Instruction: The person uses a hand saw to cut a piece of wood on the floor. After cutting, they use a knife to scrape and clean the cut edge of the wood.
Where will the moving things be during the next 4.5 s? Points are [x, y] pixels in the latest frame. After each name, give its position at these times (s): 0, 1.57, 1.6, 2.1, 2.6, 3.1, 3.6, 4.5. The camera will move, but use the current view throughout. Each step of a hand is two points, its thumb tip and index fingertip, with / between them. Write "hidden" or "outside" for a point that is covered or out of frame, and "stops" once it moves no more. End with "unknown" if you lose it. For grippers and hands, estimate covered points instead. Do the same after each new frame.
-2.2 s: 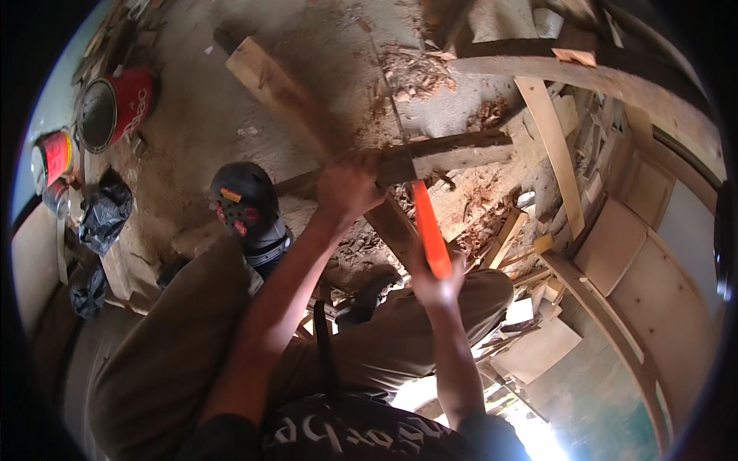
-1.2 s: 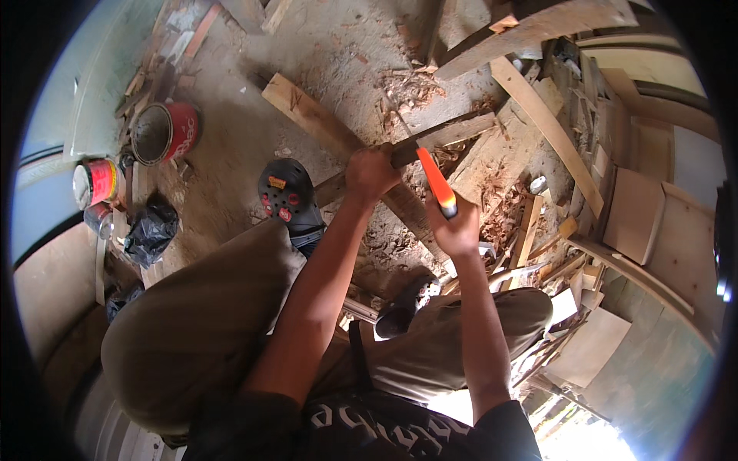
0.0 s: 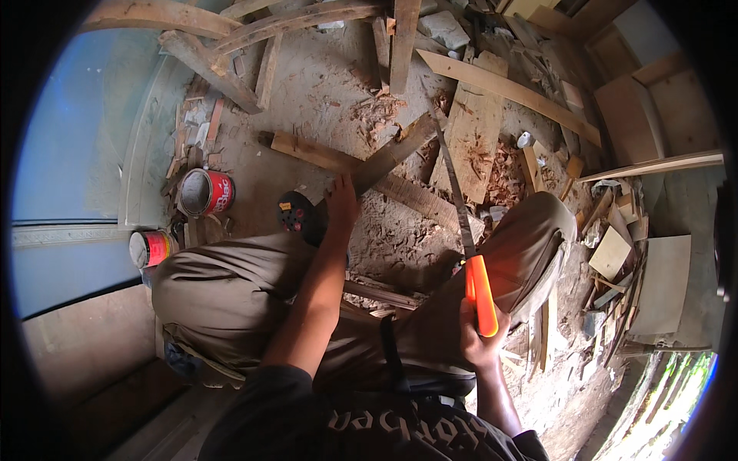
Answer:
hand saw with orange handle: [465, 228] [413, 202] [414, 200] [408, 190] [419, 195] [421, 199] [407, 177] [398, 170]
left hand: [363, 199]/[347, 171] [375, 173]/[358, 159] [375, 172]/[358, 158] [375, 169]/[362, 158] [379, 166]/[367, 157] [374, 171]/[361, 161] [373, 169]/[359, 160] [373, 178]/[361, 166]
right hand: [464, 305]/[466, 307] [432, 252]/[440, 257] [434, 252]/[441, 256] [432, 245]/[440, 254] [441, 256]/[455, 255] [443, 242]/[449, 254] [425, 221]/[428, 218] [420, 207]/[421, 208]

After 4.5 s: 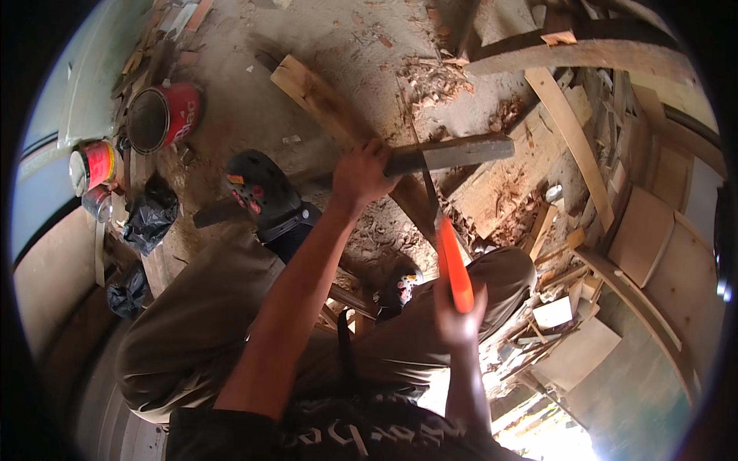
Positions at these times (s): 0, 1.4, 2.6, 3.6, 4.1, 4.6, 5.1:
hand saw with orange handle: [438, 210] [418, 142] [448, 262] [467, 264] [448, 280] [447, 284] [455, 273]
dark weathered wooden plank: [360, 173] [367, 166] [357, 170] [353, 154] [360, 177] [357, 172] [365, 163]
left hand: [395, 175]/[387, 152] [403, 173]/[396, 153] [395, 167]/[386, 149] [396, 160]/[381, 132] [396, 184]/[403, 154] [387, 180]/[395, 146] [397, 139]/[384, 133]
right hand: [441, 278]/[441, 275] [412, 204]/[420, 205] [445, 332]/[450, 316] [443, 328]/[441, 325] [427, 330]/[427, 328] [425, 332]/[426, 329] [439, 326]/[441, 322]

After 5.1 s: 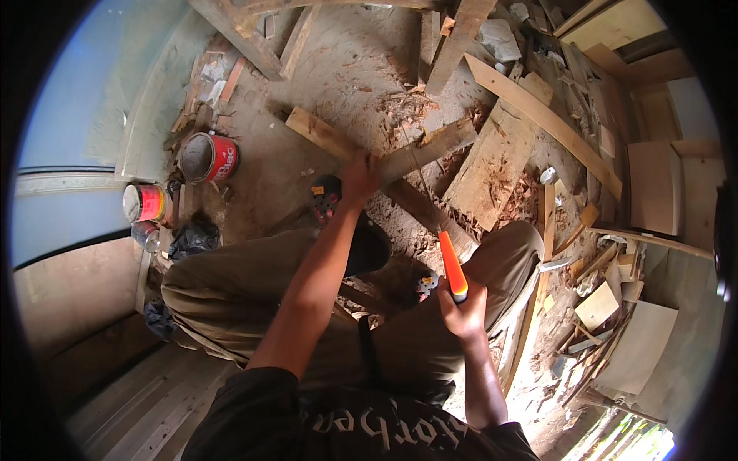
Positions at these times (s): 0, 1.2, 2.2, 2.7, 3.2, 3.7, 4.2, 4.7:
hand saw with orange handle: [439, 227] [420, 185] [453, 259] [457, 259] [451, 232] [440, 201] [413, 168] [415, 163]
left hand: [380, 154]/[373, 156] [372, 163]/[368, 167] [369, 164]/[366, 169] [368, 166]/[364, 167] [369, 165]/[364, 167] [375, 164]/[370, 167] stops
right hand: [440, 285]/[443, 282] [425, 231]/[431, 239] [460, 312]/[460, 311] [465, 311]/[461, 301] [456, 276]/[461, 275] [449, 254]/[449, 257] [414, 197]/[423, 206] [416, 193]/[420, 198]

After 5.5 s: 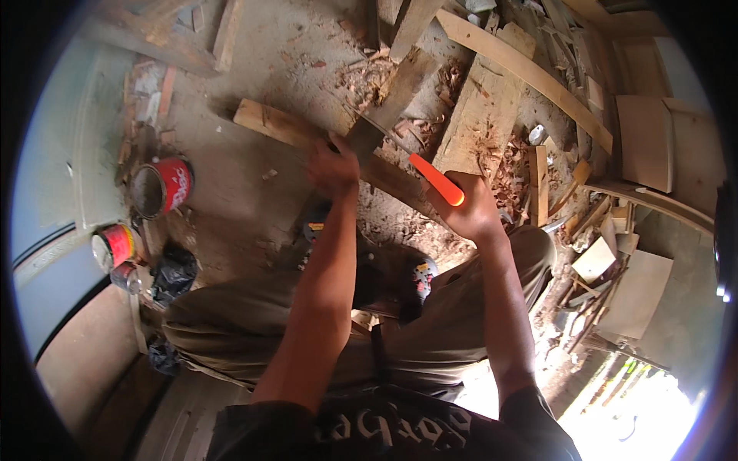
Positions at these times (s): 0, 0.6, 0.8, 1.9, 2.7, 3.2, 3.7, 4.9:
hand saw with orange handle: [411, 156] [391, 146] [403, 147] [376, 176] [377, 182] [386, 185] [370, 187] [379, 197]
dark weathered wooden plank: [340, 167] [336, 153] [339, 159] [310, 164] [318, 158] [316, 160] [297, 165] [309, 168]
left hand: [334, 135]/[327, 145] [365, 153]/[329, 130] [370, 158]/[335, 133] [329, 175]/[318, 138] [349, 163]/[322, 138] [345, 155]/[323, 131] [329, 164]/[306, 142] [347, 163]/[326, 143]
right hand: [429, 189]/[438, 192] [405, 178]/[412, 172] [418, 171]/[426, 172] [377, 211]/[389, 214] [367, 224]/[372, 223] [383, 230]/[390, 237] [377, 227]/[387, 225] [376, 240]/[388, 243]

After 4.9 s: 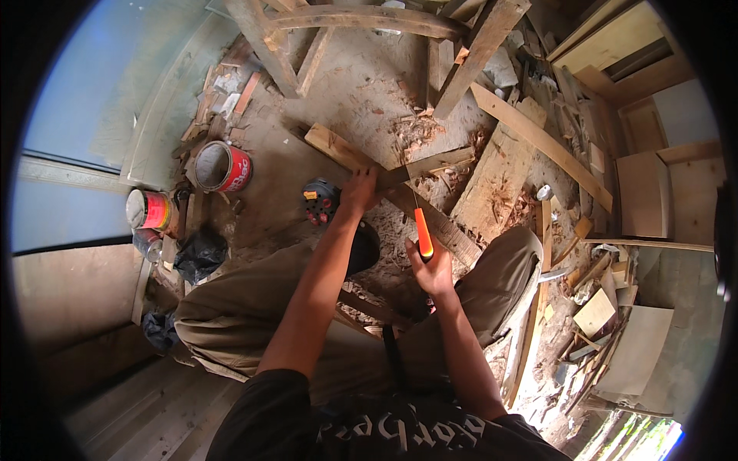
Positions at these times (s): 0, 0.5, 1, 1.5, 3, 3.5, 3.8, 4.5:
hand saw with orange handle: [417, 209] [427, 213] [434, 229] [444, 264] [403, 166] [415, 180] [416, 177] [441, 244]
left hand: [390, 191]/[375, 172] [403, 193]/[386, 177] [401, 196]/[389, 178] stops
right hand: [410, 241]/[418, 250] [431, 253]/[436, 264] [441, 267]/[442, 271] [447, 297]/[447, 288] [437, 261]/[443, 260] [416, 221]/[422, 231] [426, 228]/[428, 232] [449, 290]/[452, 284]

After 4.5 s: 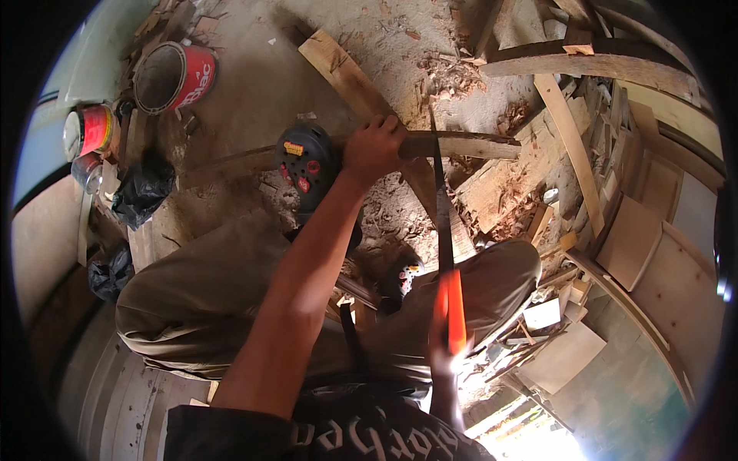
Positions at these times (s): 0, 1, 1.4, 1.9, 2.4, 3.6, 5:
hand saw with orange handle: [445, 248] [433, 156] [484, 201] [500, 241] [513, 247] [480, 343] [519, 405]
dark weathered wooden plank: [360, 148] [375, 139] [364, 133] [363, 109] [359, 109] [364, 124] [342, 141]
left hand: [409, 162]/[402, 138] [411, 155]/[399, 129] [402, 148]/[385, 119] [399, 127]/[390, 94] [386, 134]/[386, 95] [406, 139]/[394, 100] [374, 109]/[356, 96]
right hand: [438, 306]/[443, 298] [415, 198]/[417, 195] [464, 272]/[457, 277] [466, 311]/[464, 308] [465, 304]/[456, 305] [426, 395]/[423, 395] [491, 455]/[495, 436]

